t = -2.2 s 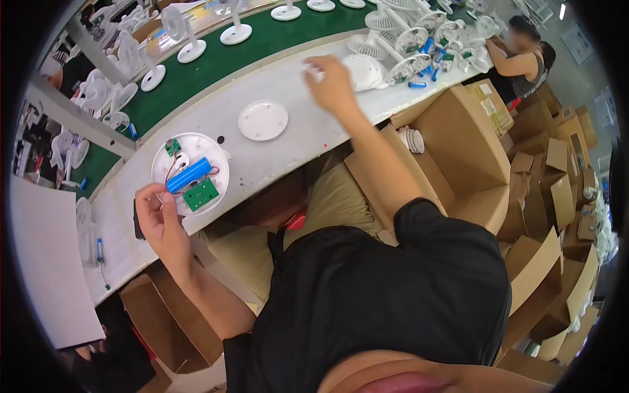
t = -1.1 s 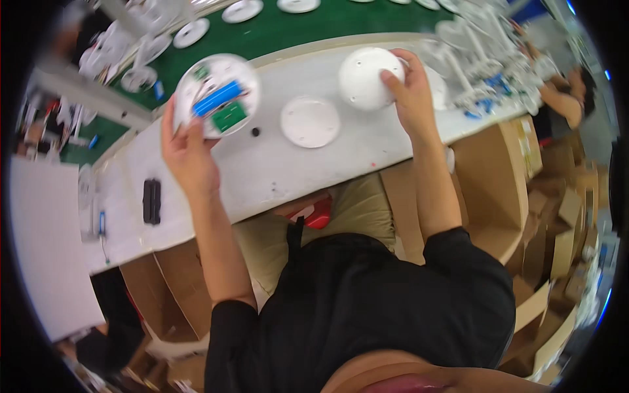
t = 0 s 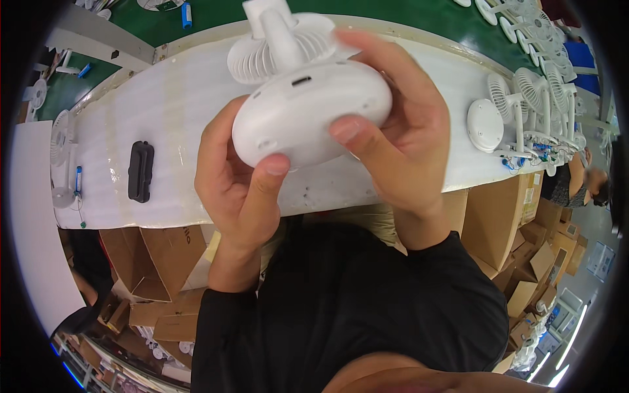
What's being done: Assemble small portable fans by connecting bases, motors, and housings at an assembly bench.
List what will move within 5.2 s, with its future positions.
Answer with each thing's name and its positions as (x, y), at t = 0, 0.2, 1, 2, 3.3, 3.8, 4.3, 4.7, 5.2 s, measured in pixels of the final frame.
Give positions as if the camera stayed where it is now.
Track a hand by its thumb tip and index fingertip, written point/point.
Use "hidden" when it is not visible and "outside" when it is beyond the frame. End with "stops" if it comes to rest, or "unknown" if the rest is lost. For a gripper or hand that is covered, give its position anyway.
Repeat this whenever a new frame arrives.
white portable fan: (290, 64) (296, 84) (298, 141) hidden (253, 10) outside outside outside (265, 1)
round white base cover: (313, 118) (322, 169) (292, 299) hidden (80, 128) (76, 76) (58, 94) hidden (30, 148)
left hand: (281, 155)/(246, 94) (284, 199)/(235, 117) (274, 258)/(237, 203) unknown
right hand: (333, 123)/(340, 38) (323, 196)/(316, 88) (299, 299)/(294, 273) unknown

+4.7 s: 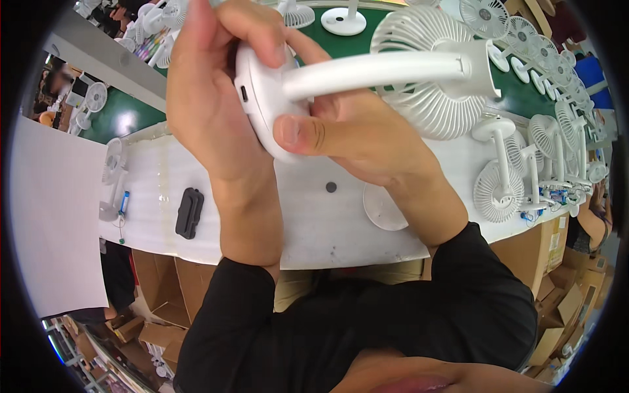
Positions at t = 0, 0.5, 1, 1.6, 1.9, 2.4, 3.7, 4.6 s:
white portable fan: (378, 74) (380, 105) (338, 73) (403, 98) (424, 58) (394, 103) (563, 144) hidden
round white base cover: (253, 103) (258, 132) (232, 85) (392, 108) (408, 31) (306, 138) (307, 138) (315, 147)
white portable fan: (499, 172) (499, 172) (499, 172) (499, 172) (499, 172) (499, 172) (499, 172) (550, 232)
round white base cover: (492, 129) (492, 129) (492, 129) (492, 129) (492, 129) (492, 129) (492, 129) (521, 190)
left hand: (193, 5)/(270, 54) (225, 31)/(299, 69) (222, 21)/(259, 57) (327, 9)/(346, 22) (247, 116)/(255, 114) (286, 132)/(278, 113) (281, 153)/(282, 146) (284, 146)/(284, 143)
right hand: (276, 137)/(280, 37) (301, 183)/(262, 59) (248, 105)/(254, 32) (352, 87)/(344, 53) (417, 42)/(424, 35) (388, 99)/(388, 84) (577, 149)/(576, 145) (498, 164)/(496, 150)

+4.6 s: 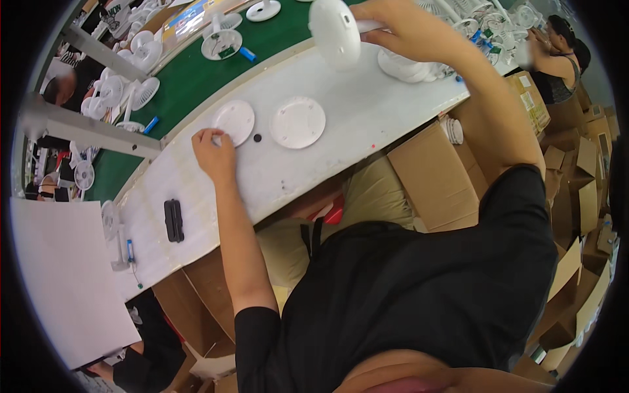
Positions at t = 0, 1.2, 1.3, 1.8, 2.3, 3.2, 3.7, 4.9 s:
round white base cover: (234, 122) (269, 195) stops
round white base cover: (298, 123) (298, 123) (298, 123) (298, 123) (298, 123) (298, 123) (298, 123) (294, 137)
white portable fan: (371, 29) (224, 63) (234, 121) (231, 139) (228, 81) (210, 294) (174, 305) (127, 273)
round white base cover: (332, 32) (204, 75) (211, 146) (208, 170) (207, 178) (216, 161) stops
left hand: (221, 136)/(221, 134) (227, 209)/(222, 200) (218, 203)/(213, 194) (205, 201)/(193, 194) (196, 179)/(183, 176) (217, 325)/(214, 314) (182, 328)/(178, 320) (260, 218)/(229, 197)
right hand: (363, 42)/(356, 34) (216, 74)/(209, 61) (214, 132)/(206, 129) (216, 150)/(211, 149) (226, 79)/(222, 66) (206, 297)/(203, 296) (250, 235)/(245, 237) (286, 153)/(276, 140)

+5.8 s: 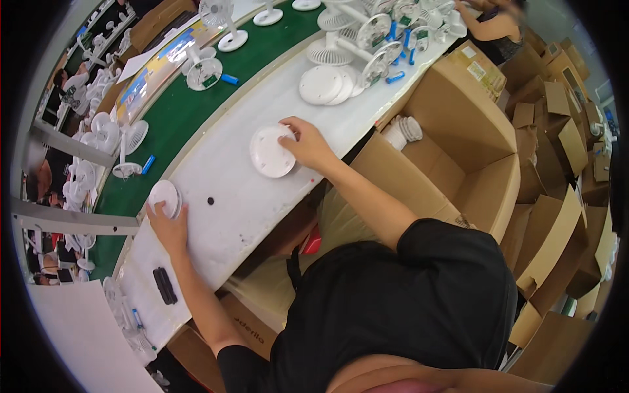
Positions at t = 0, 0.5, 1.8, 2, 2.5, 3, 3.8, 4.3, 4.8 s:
round white base cover: (163, 199) (178, 174) hidden hidden hidden hidden hidden hidden hidden
round white base cover: (272, 150) (312, 90) hidden hidden hidden hidden hidden hidden hidden
round white base cover: (175, 199) (184, 171) hidden hidden hidden hidden hidden hidden hidden
white portable fan with open base: (201, 69) (201, 69) (210, 75) (191, 89) (155, 138) (161, 131) (216, 119) (217, 141) (217, 141)
white portable fan with open base: (130, 147) (130, 147) (130, 147) (130, 147) (130, 147) (130, 147) (130, 147) (140, 148) (159, 154)
white portable fan: hidden hidden hidden hidden hidden hidden (198, 96) (228, 84) (185, 55)
round white base cover: hidden hidden hidden hidden hidden hidden (226, 76) (249, 60) (181, 6)
left hand: (179, 205)/(163, 203) (158, 186)/(170, 174) (116, 165)/(120, 158) (150, 140)/(147, 136) (162, 138)/(153, 137) (177, 133)/(168, 130) (244, 161)/(249, 144) (162, 148)/(152, 139) (161, 162)/(157, 155)
right hand: (285, 141)/(280, 127) (303, 119)/(294, 100) (209, 65)/(218, 62) (184, 65)/(195, 71) (152, 109)/(163, 114) (155, 106)/(156, 105) (196, 79)/(208, 77) (246, 57)/(253, 49) (187, 13)/(170, 3)

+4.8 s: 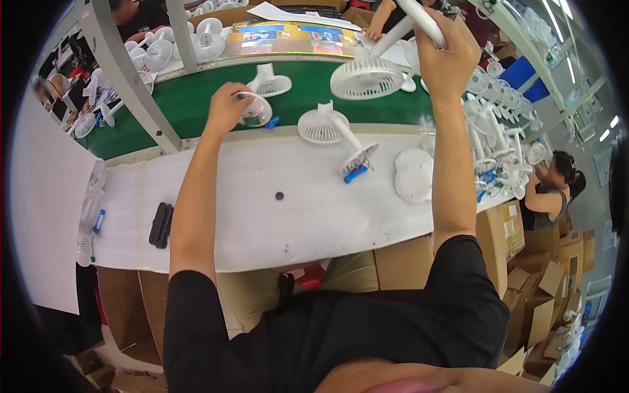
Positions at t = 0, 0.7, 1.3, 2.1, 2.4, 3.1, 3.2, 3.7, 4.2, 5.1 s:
white portable fan with open base: (259, 96) (215, 188) stops
white portable fan: (388, 54) (303, 204) (330, 207) (362, 177) (335, 194) (417, 196) (423, 194) (247, 295) (154, 298) (121, 223)
round white base cover: (425, 22) (258, 200) (285, 193) (323, 150) (294, 175) (329, 199) (327, 198) (315, 197) stops
left hand: (246, 104)/(248, 94) (268, 212)/(257, 191) (290, 218)/(279, 205) (261, 215)/(254, 205) (275, 191)/(259, 168) (334, 204)/(325, 179) (333, 204)/(332, 182) (258, 324)/(229, 305) (164, 315)/(161, 302) (114, 243)/(108, 248)
right hand: (422, 31)/(423, 11) (294, 190)/(293, 168) (312, 204)/(318, 198) (329, 184)/(328, 172) (322, 194)/(319, 180) (418, 179)/(419, 165) (436, 174)/(429, 165) (244, 259)/(235, 249) (230, 261)/(221, 260) (233, 267)/(229, 266)

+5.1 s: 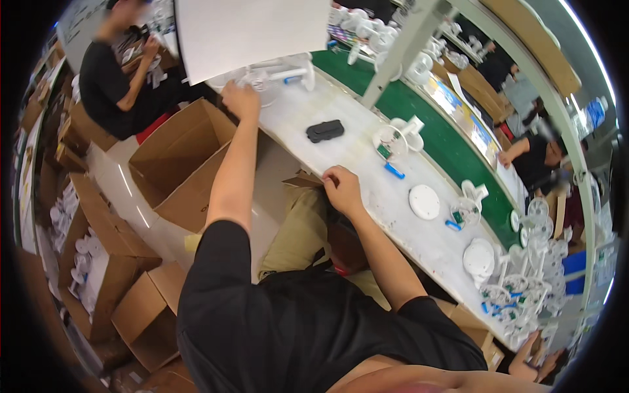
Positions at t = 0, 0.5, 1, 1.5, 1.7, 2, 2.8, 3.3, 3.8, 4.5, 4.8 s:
white portable fan with open base: (397, 139) (397, 139) (402, 118) (431, 120) (433, 125) (432, 125) (446, 119) (438, 104) (452, 121) (451, 115) (450, 113)
white portable fan: (270, 81) (269, 64) stops
left hand: (245, 85)/(234, 83) (342, 132)/(344, 120) (380, 120)/(381, 115) (419, 111)/(421, 107) (419, 115)/(422, 111) (418, 117)/(421, 112) (432, 110)/(434, 110) (431, 93)/(431, 93) (440, 110)/(444, 110) (436, 102)/(445, 100) (439, 102)/(448, 101)
right hand: (328, 182)/(326, 179) (398, 179)/(395, 173) (416, 144)/(418, 133) (433, 120)/(430, 115) (432, 121)/(430, 117) (428, 122)/(427, 115) (454, 112)/(458, 104) (448, 120)/(442, 117) (470, 127)/(485, 119) (462, 122)/(463, 117) (458, 122)/(460, 118)

